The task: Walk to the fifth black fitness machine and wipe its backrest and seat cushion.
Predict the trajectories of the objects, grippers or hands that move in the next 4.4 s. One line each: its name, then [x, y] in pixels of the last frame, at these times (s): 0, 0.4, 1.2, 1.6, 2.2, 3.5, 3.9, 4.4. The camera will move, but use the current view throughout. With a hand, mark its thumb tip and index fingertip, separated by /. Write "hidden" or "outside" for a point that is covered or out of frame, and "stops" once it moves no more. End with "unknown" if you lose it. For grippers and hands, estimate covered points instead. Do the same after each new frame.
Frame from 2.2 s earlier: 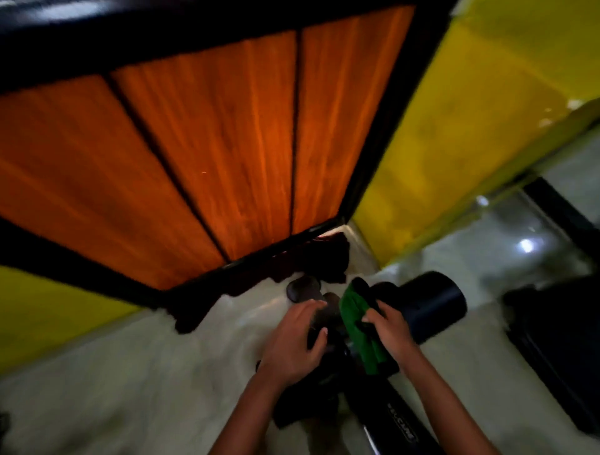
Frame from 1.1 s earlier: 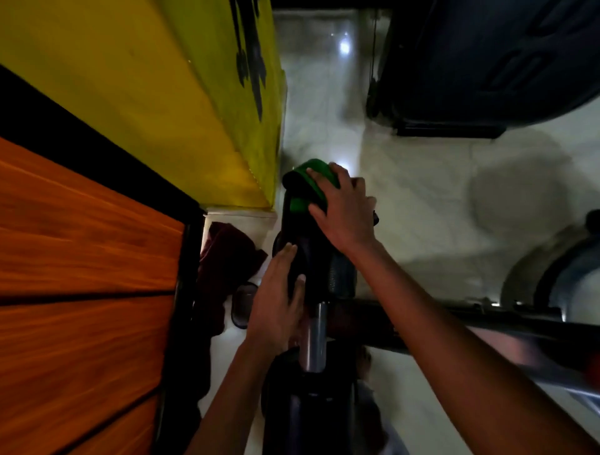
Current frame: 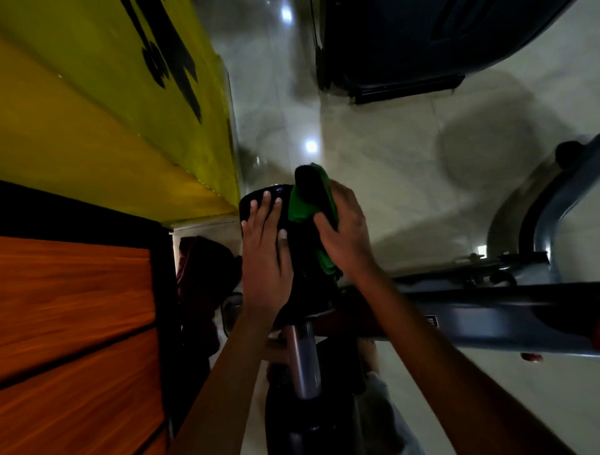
green and black cleaning cloth: [313, 208] [332, 284] [345, 287] [329, 204] [352, 258] [263, 337] [231, 230] [250, 340]
left hand: [280, 229]/[274, 201] [279, 230]/[275, 202] [277, 231]/[272, 204] [271, 232]/[265, 205] [262, 234]/[246, 208] [288, 407]/[282, 388] [293, 425]/[278, 405] [292, 424]/[277, 408]
right hand: [318, 213]/[323, 183] [336, 295]/[341, 253] [344, 276]/[342, 272] [332, 194]/[331, 198] [351, 254]/[347, 244] [301, 343]/[256, 328] [247, 239]/[218, 212] [258, 340]/[231, 328]

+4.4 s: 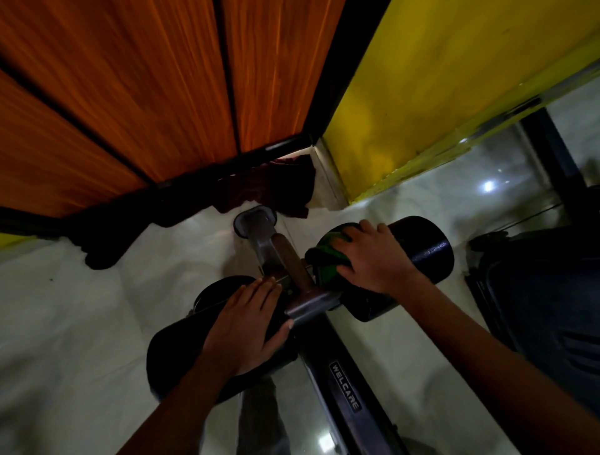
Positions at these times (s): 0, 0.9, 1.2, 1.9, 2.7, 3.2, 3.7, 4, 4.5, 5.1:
green and black cleaning cloth: [328, 258] [326, 260] [381, 221] [326, 251] outside hidden hidden hidden hidden hidden
left hand: [289, 314]/[272, 294] [287, 318]/[273, 292] [289, 313]/[274, 292] [289, 313]/[272, 295] [559, 76]/outside unknown
right hand: [335, 265]/[330, 239] [313, 241]/[313, 232] [357, 220]/[368, 209] [325, 237]/[325, 223] outside unknown

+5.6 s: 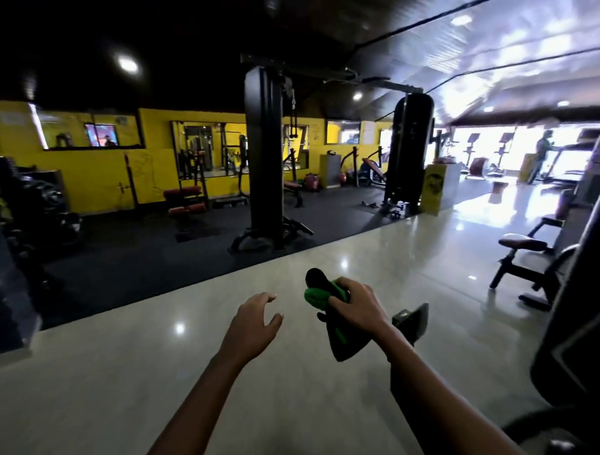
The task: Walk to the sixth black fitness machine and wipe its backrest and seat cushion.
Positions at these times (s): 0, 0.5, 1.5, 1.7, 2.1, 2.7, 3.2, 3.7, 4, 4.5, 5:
green and black cleaning cloth: [334, 314] [389, 289] [456, 265] [461, 262] [485, 273] [498, 288] [554, 309] outside outside outside outside
left hand: [281, 310]/[275, 294] [347, 275]/[345, 265] [426, 249]/[433, 244] [438, 246]/[445, 242] [470, 255]/[481, 255] [512, 269]/[528, 273] [578, 312]/[597, 322] outside outside outside outside
right hand: [329, 297]/[331, 295] [387, 274]/[391, 272] [457, 259]/[464, 259] [461, 257]/[469, 257] [486, 266]/[504, 274] [509, 285]/[517, 289] [562, 309]/[568, 312] outside outside outside outside

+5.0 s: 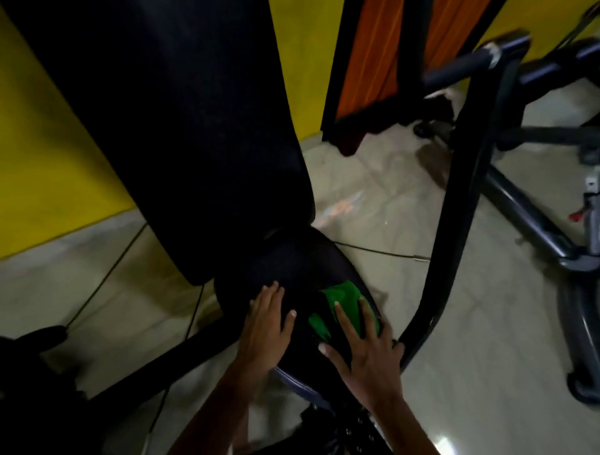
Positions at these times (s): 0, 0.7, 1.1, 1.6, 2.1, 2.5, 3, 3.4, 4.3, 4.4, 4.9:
green and black cleaning cloth: [341, 312] [324, 342] [354, 272] [308, 336] [324, 255] [315, 335] [299, 227] [280, 246] [251, 250] [243, 266] [255, 336]
left hand: [296, 304]/[282, 281] [281, 301]/[270, 279] [282, 300]/[270, 279] [272, 297]/[269, 278] [271, 298]/[269, 277] [270, 295]/[269, 278] [271, 299]/[269, 278] [270, 297]/[267, 278] [228, 318]/[220, 295] [219, 309]/[215, 289] [237, 276]/[237, 262]
right hand: [324, 342]/[339, 311] [319, 376]/[318, 334] [349, 291]/[359, 266] [308, 371]/[302, 333] [321, 284]/[324, 255] [318, 372]/[309, 332] [303, 241]/[302, 217] [288, 265]/[278, 239] [257, 279]/[249, 252] [250, 292]/[243, 266] [272, 358]/[251, 330]

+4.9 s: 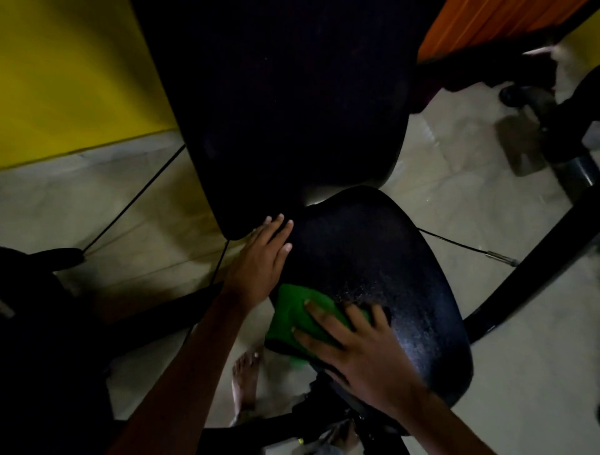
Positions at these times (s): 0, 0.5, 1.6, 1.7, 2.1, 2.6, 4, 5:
green and black cleaning cloth: [305, 324] [401, 300] [440, 252] [418, 223] [444, 256] [431, 236] [474, 386] outside
left hand: [288, 242]/[287, 224] [360, 257]/[349, 227] [373, 247]/[363, 217] [371, 247]/[363, 218] [373, 247]/[364, 217] [376, 248]/[365, 217] [440, 328]/[430, 279] outside/[480, 417]
right hand: [323, 355]/[302, 316] [405, 344]/[402, 296] [433, 238]/[429, 225] [416, 215]/[413, 204] [442, 254]/[439, 237] [424, 237]/[428, 225] [477, 381]/[483, 368] outside

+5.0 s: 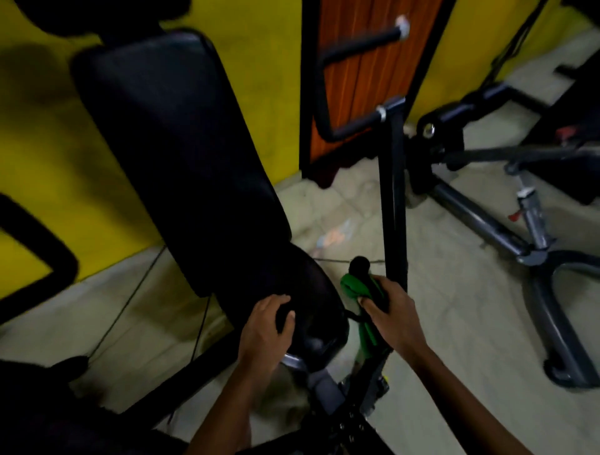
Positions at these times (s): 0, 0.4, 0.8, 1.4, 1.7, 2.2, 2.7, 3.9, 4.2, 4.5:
green and black cleaning cloth: [366, 300] [467, 346] outside hidden hidden outside outside [305, 359] [294, 376] [293, 372]
left hand: [293, 311]/[290, 302] [336, 320]/[335, 289] outside/[581, 429] unknown
right hand: [363, 298]/[369, 279] [462, 331]/[474, 285] unknown

